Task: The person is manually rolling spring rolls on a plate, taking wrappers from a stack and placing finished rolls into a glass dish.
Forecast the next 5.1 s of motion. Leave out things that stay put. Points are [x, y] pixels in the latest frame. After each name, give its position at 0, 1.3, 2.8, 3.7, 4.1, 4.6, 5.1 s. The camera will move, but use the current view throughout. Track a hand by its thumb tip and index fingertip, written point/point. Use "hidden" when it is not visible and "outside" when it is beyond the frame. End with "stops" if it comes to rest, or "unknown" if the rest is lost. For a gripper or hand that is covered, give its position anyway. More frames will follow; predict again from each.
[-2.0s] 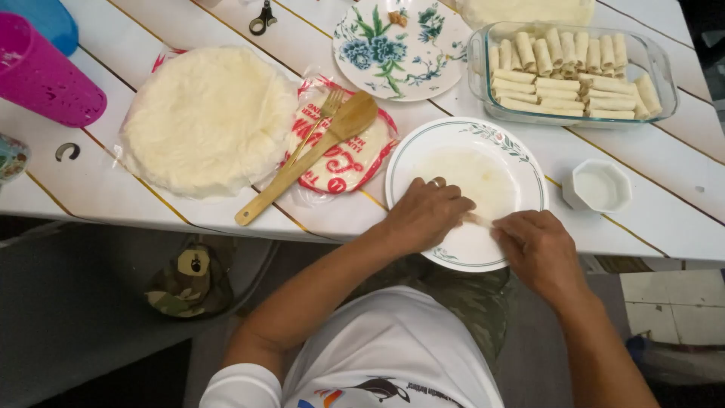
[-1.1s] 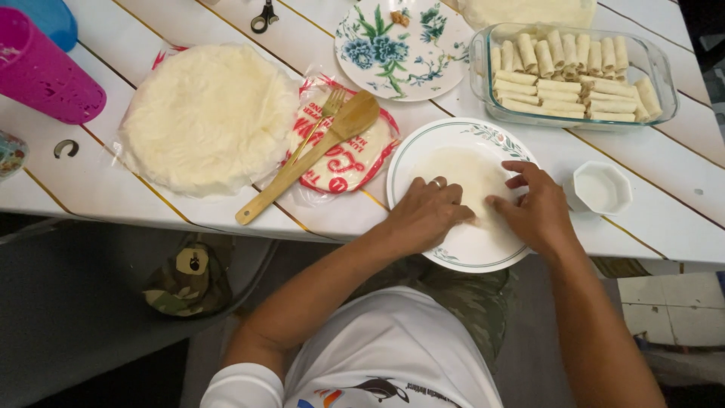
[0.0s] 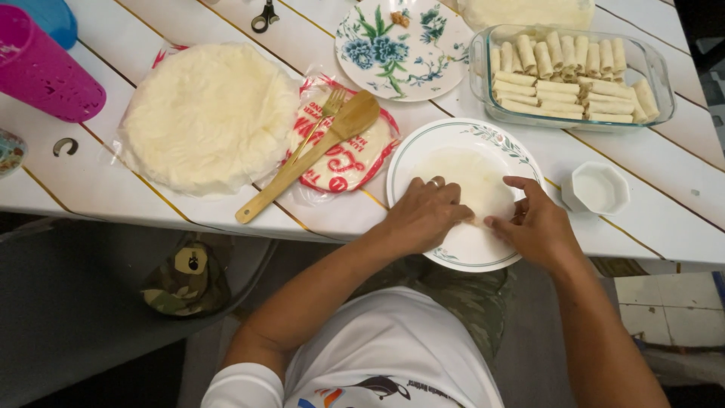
right hand: [496, 223]/[509, 183] [478, 227]/[499, 178] [482, 168]/[497, 143] [486, 171]/[494, 154] [486, 168]/[486, 164] [478, 168]/[487, 165] [476, 210]/[471, 202]

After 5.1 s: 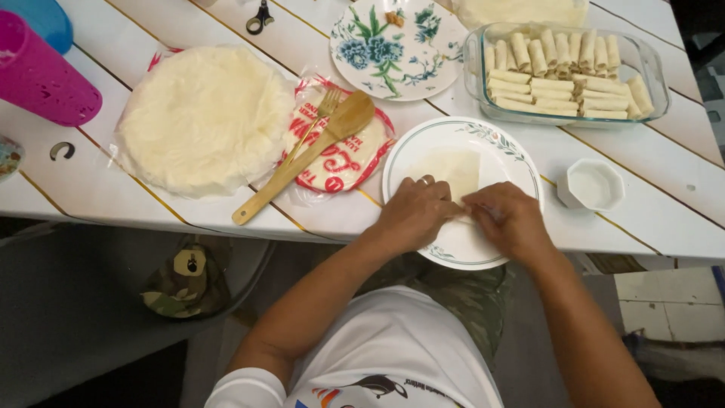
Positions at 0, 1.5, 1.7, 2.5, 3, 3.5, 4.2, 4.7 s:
left hand: [449, 212]/[457, 214] [419, 215]/[429, 202] [421, 213]/[424, 208] [424, 215]/[427, 208] [427, 205]/[427, 207] [421, 199]/[421, 203] [432, 208]/[430, 209] [433, 205]/[433, 207]
right hand: [471, 207]/[465, 199] [455, 221]/[449, 212] stops

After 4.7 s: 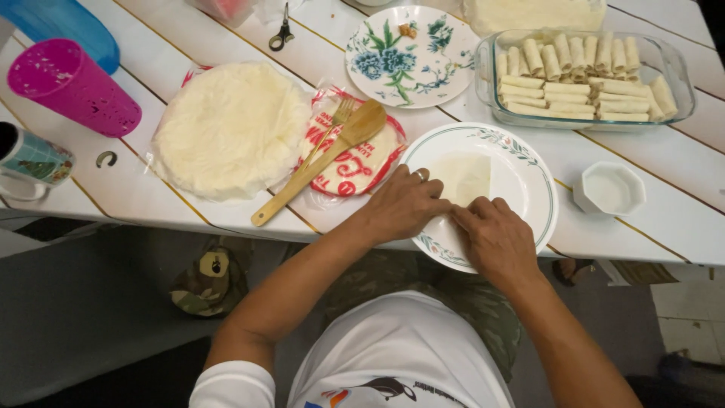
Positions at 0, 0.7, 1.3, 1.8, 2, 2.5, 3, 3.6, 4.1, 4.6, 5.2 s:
thin pale spring roll wrapper with filling: [461, 184] [460, 182] [462, 183] [462, 178] [462, 177] [472, 197] [461, 182] [461, 183] [460, 182] [464, 181] [464, 188]
left hand: [442, 207]/[442, 209] [431, 205]/[433, 211] [433, 182]/[441, 182] [582, 216]/[590, 201] [585, 216]/[590, 199] [563, 158]/[557, 156] [444, 214]/[436, 213] [438, 210]/[435, 209] [437, 207]/[437, 211] [454, 216]/[454, 211] [452, 216]/[455, 216]
right hand: [461, 222]/[454, 213] [458, 221]/[453, 212] [458, 222]/[453, 212] [474, 218]/[477, 220] [475, 219]/[477, 221] [463, 222]/[460, 218] [458, 222]/[455, 212] [458, 222]/[454, 213] [461, 223]/[457, 213] [462, 237]/[458, 204] [474, 170]/[467, 193]

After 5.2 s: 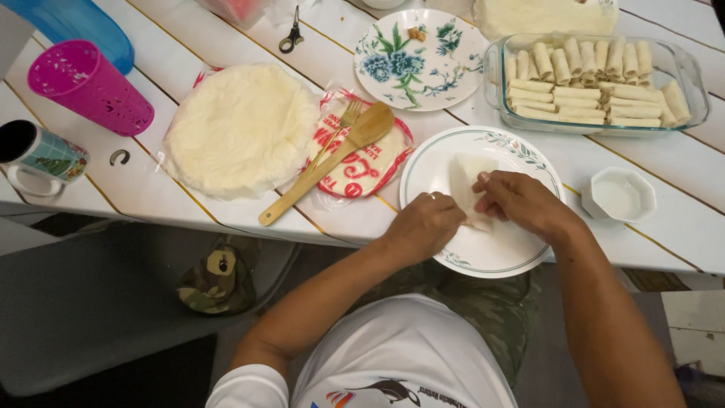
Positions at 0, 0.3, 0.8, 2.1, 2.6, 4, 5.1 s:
thin pale spring roll wrapper with filling: [470, 193] [471, 192] [474, 193] [482, 192] [478, 194] [477, 175] [477, 195]
left hand: [458, 220]/[461, 220] [458, 222]/[463, 224] [460, 223]/[464, 225] [468, 243]/[473, 216] [469, 249]/[473, 219] [470, 251]/[478, 212] [463, 251]/[472, 211]
right hand: [480, 174]/[473, 198] [483, 178]/[475, 191] [479, 181]/[483, 190] [516, 180]/[513, 162] [486, 181]/[498, 165] [466, 202]/[460, 183] [576, 220]/[602, 197]

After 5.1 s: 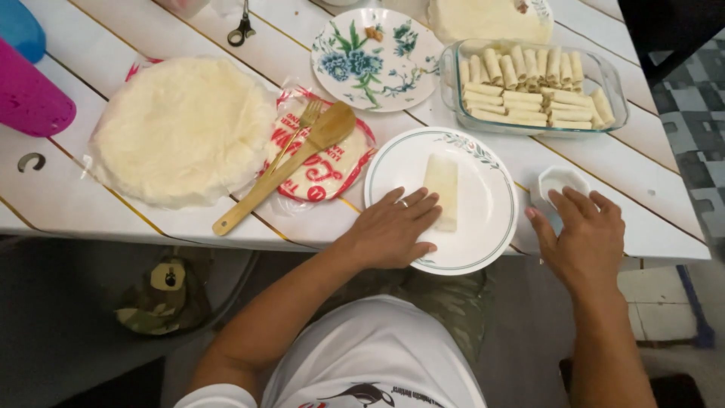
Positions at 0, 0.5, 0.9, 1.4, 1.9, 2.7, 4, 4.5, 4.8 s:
right hand: [531, 214]/[553, 192] [555, 214]/[563, 199] [491, 227]/[485, 193] [447, 184]/[441, 151] [466, 188]/[456, 158] [450, 186]/[443, 154] [452, 205]/[451, 172] [449, 241]/[439, 216] [459, 240]/[456, 215]

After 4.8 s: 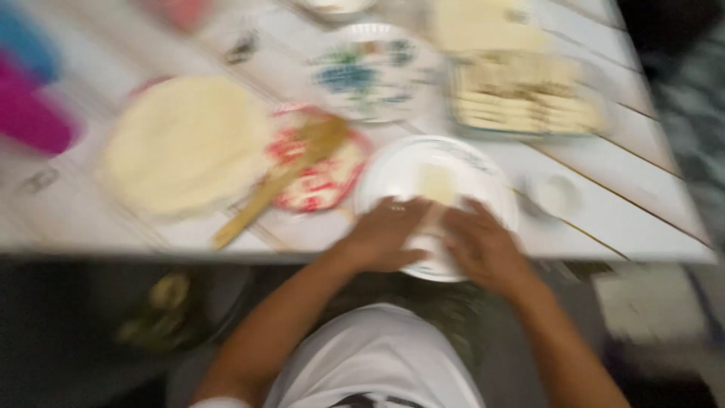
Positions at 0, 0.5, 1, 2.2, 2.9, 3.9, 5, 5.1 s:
right hand: [446, 243]/[442, 219] [430, 237]/[431, 230] [442, 250]/[440, 227] [414, 249]/[417, 223] [437, 255]/[435, 229] [432, 231]/[432, 229] [556, 208]/[557, 204] [552, 212]/[556, 209]

